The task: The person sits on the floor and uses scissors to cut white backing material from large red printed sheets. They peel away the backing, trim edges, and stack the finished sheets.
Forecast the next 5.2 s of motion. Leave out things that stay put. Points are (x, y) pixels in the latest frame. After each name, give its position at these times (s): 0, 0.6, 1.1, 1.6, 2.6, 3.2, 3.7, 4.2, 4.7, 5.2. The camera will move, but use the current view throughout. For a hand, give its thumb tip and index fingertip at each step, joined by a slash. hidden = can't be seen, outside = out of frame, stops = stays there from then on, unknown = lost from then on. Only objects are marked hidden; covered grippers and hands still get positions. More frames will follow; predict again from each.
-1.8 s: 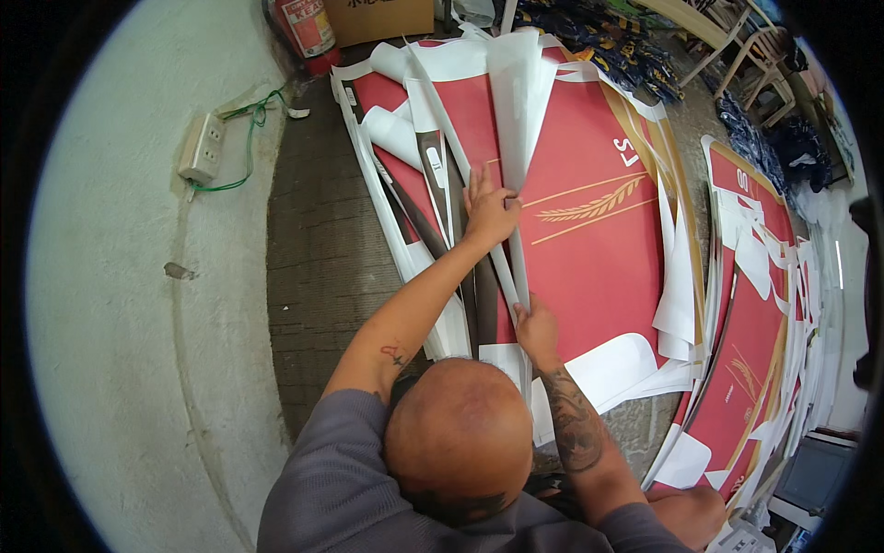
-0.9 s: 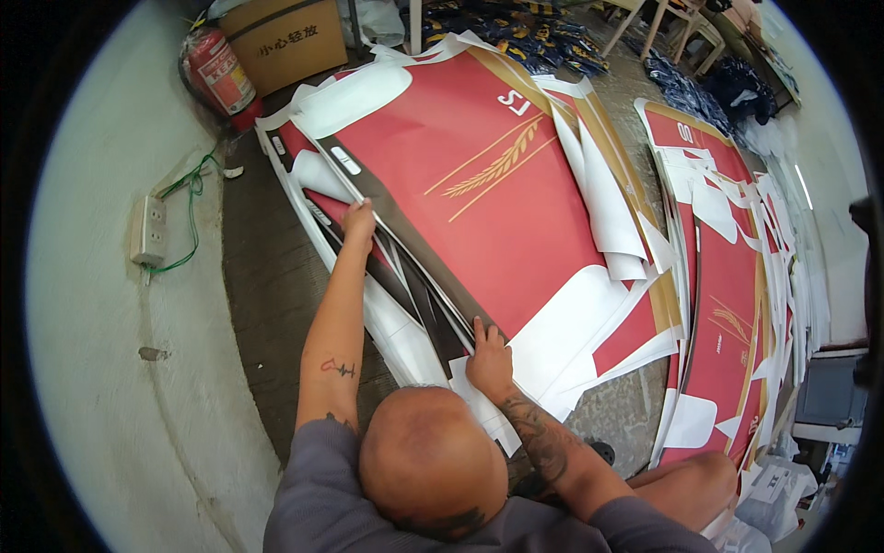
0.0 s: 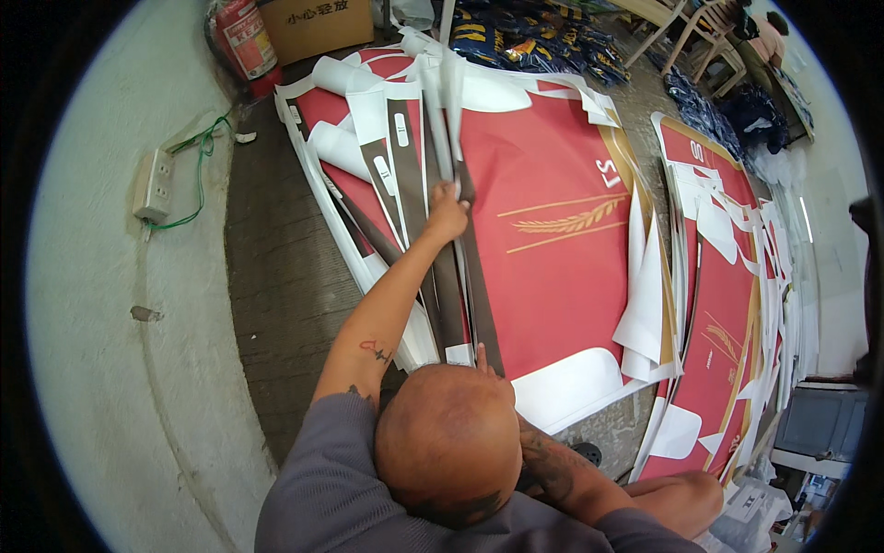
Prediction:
bunch of red printed sheets numbered 27: (552, 228) (547, 244) (545, 244) (568, 249) (575, 237) (566, 236) (574, 244) (545, 254) (535, 248) (536, 247)
left hand: (466, 204)/(455, 186) (447, 233)/(431, 223) (451, 231)/(437, 234) (492, 242)/(484, 240) (476, 289)/(463, 296) (485, 316)/(482, 315) (472, 306)/(472, 296) (425, 249)/(412, 245) (424, 248)/(404, 234) (428, 248)/(409, 236)
right hand: (479, 383)/(486, 347) (448, 396)/(458, 358) (450, 384)/(467, 348) (492, 337)/(507, 298) (503, 291)/(501, 260) (484, 310)/(484, 277) (495, 294)/(510, 265) (470, 319)/(467, 285) (461, 310)/(456, 277) (450, 328)/(460, 286)

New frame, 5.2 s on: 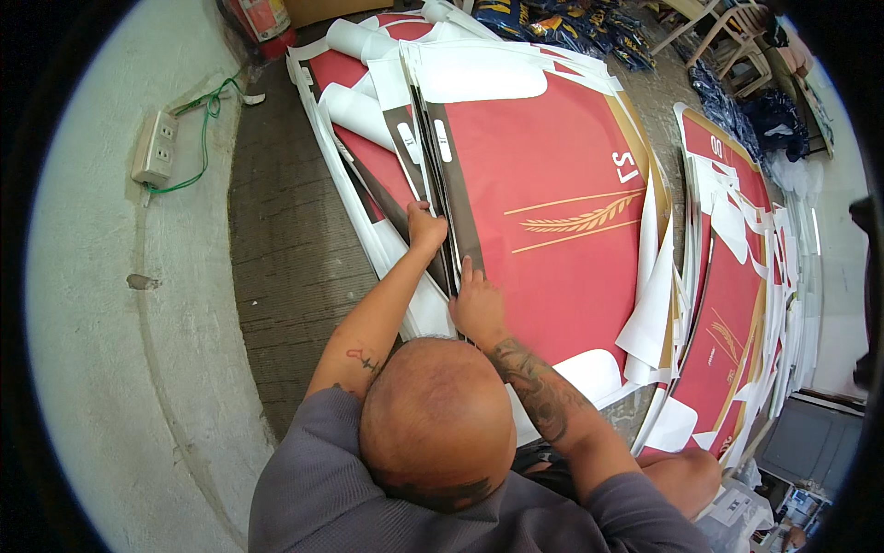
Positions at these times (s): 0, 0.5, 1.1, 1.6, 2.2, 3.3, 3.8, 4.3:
bunch of red printed sheets numbered 27: (552, 224) (557, 230) (552, 226) (602, 217) (692, 176) hidden hidden (661, 202)
red printed sheets numbered 18: (370, 159) (370, 159) (370, 159) (370, 159) (370, 159) hidden (544, 212) (514, 230)
left hand: (440, 217)/(422, 204) (445, 234)/(429, 214) (427, 190)/(403, 192) (572, 155)/(552, 105) (404, 250)/(431, 231) outside (461, 268)/(469, 270) (426, 274)/(435, 276)
right hand: (459, 300)/(472, 258) (474, 318)/(486, 277) (477, 326)/(482, 284) (581, 279)/(588, 276) (747, 209)/(744, 196) unknown

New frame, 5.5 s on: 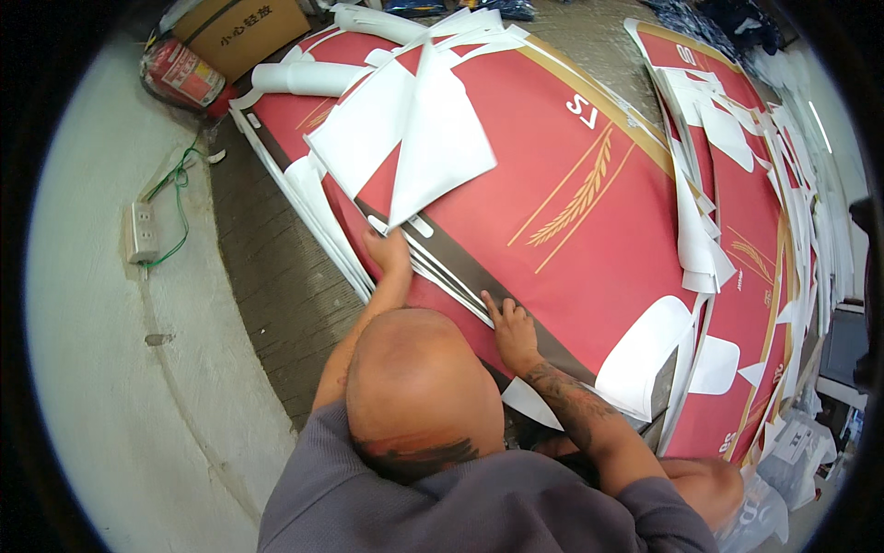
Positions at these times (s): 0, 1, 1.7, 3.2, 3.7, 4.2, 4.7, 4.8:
bunch of red printed sheets numbered 27: (559, 214) (539, 244) (551, 218) hidden (655, 150) (818, 204) (724, 279) (725, 279)
left hand: (399, 224)/(371, 223) (379, 295)/(371, 262) (421, 277)/(438, 268) unknown
right hand: (505, 327)/(488, 293) (505, 388)/(489, 357) (571, 359)/(570, 342) unknown

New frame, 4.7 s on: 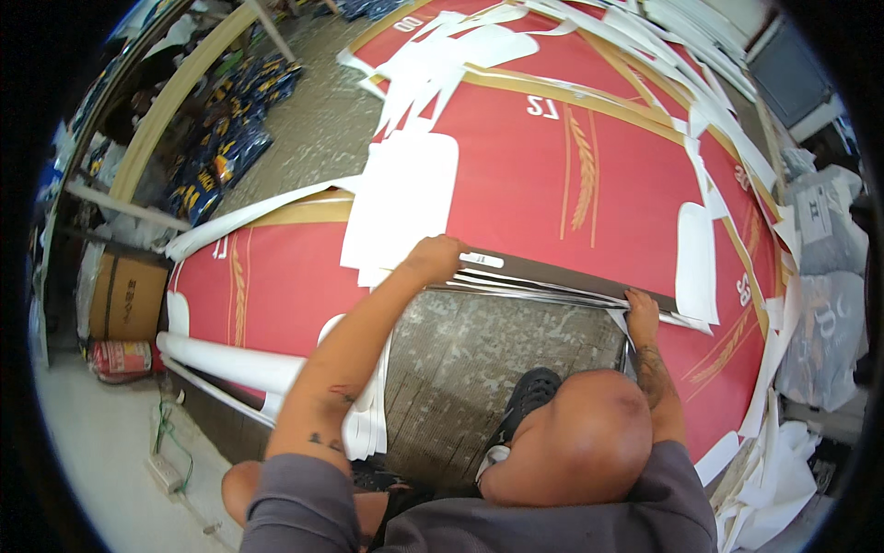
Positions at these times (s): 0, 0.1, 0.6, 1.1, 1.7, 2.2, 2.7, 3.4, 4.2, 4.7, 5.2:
bunch of red printed sheets numbered 27: (559, 180) (554, 183) (527, 183) (527, 183) (527, 183) (527, 183) (527, 183) (527, 183) (569, 174) (623, 229) (624, 180)
stack of red sheets with curled white edges: (276, 297) (276, 297) (276, 297) (255, 304) (283, 316) (234, 237) (174, 267) (306, 301) (340, 292) stops
left hand: (456, 264)/(457, 257) (406, 269)/(406, 254) (255, 397)/(233, 418) (246, 353)/(248, 357) (299, 407)/(261, 397) (141, 306)/(134, 296) (114, 391)/(103, 378) (301, 435)/(298, 421) (441, 299)/(473, 249) (543, 297)/(554, 283) (633, 161)/(640, 163)
right hand: (635, 306)/(630, 292) (632, 310)/(629, 294) (555, 280)/(542, 253) (312, 418)/(282, 391) (378, 381)/(373, 372) (231, 141)/(236, 132) (232, 122)/(230, 118) (480, 297)/(464, 262) (596, 255)/(594, 253) (655, 328)/(654, 326) (711, 348)/(712, 335)

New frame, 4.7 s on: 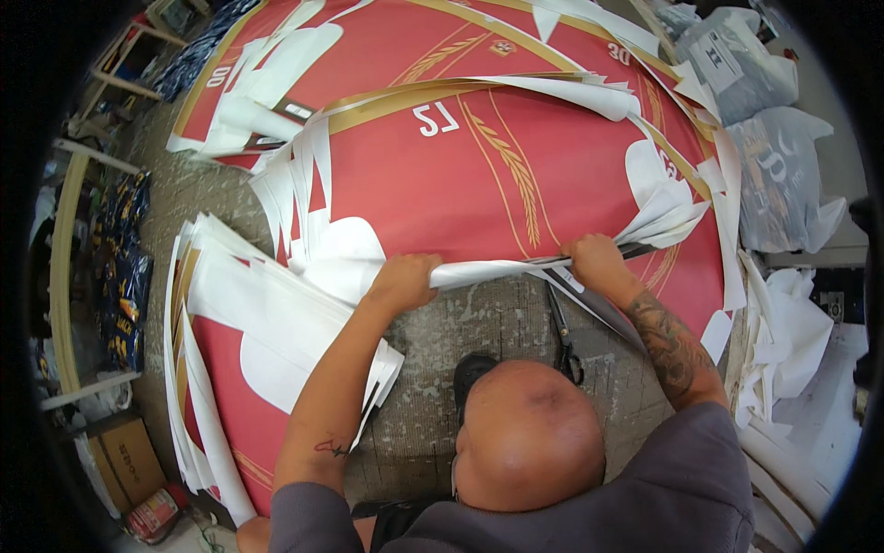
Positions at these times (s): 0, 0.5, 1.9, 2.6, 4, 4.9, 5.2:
bunch of red printed sheets numbered 27: (483, 180) (447, 132) (254, 400) (252, 405) (85, 342) (250, 378) (259, 375)
stack of red sheets with curled white edges: (262, 366) (262, 366) (175, 299) (174, 311) hidden hidden hidden
left hand: (433, 290)/(439, 269) (423, 117)/(439, 111) (329, 525)/(322, 521) (308, 522)/(305, 516) unknown
right hand: (574, 263)/(571, 261) (649, 256)/(644, 242) (368, 417)/(363, 414) (371, 415)/(355, 409) unknown

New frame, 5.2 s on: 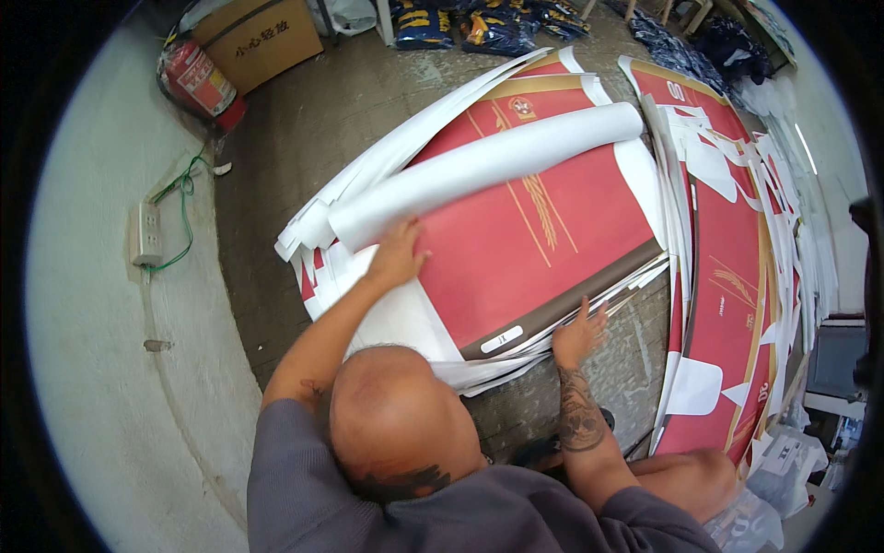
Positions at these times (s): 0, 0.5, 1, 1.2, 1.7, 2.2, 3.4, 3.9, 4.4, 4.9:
bunch of red printed sheets numbered 27: (504, 221) (481, 221) (478, 228) (484, 234) (499, 223) (492, 236) (503, 244) (488, 243) (485, 241) (494, 243)
left hand: (426, 256)/(420, 225) (301, 242)/(288, 235) (311, 341)/(340, 347) (309, 336)/(350, 336) (302, 325)/(344, 323) (314, 330)/(331, 320) (340, 303)/(361, 295) (319, 298)/(362, 284) (325, 297)/(362, 283) (376, 326)/(392, 327)
right hand: (567, 327)/(592, 300) (563, 330)/(570, 305) (576, 328)/(597, 335) (580, 327)/(576, 337) (573, 311)/(562, 315) (562, 303)/(564, 307) (607, 312)/(627, 315) (393, 369)/(403, 352) (410, 398)/(418, 388) (409, 409)/(415, 398)

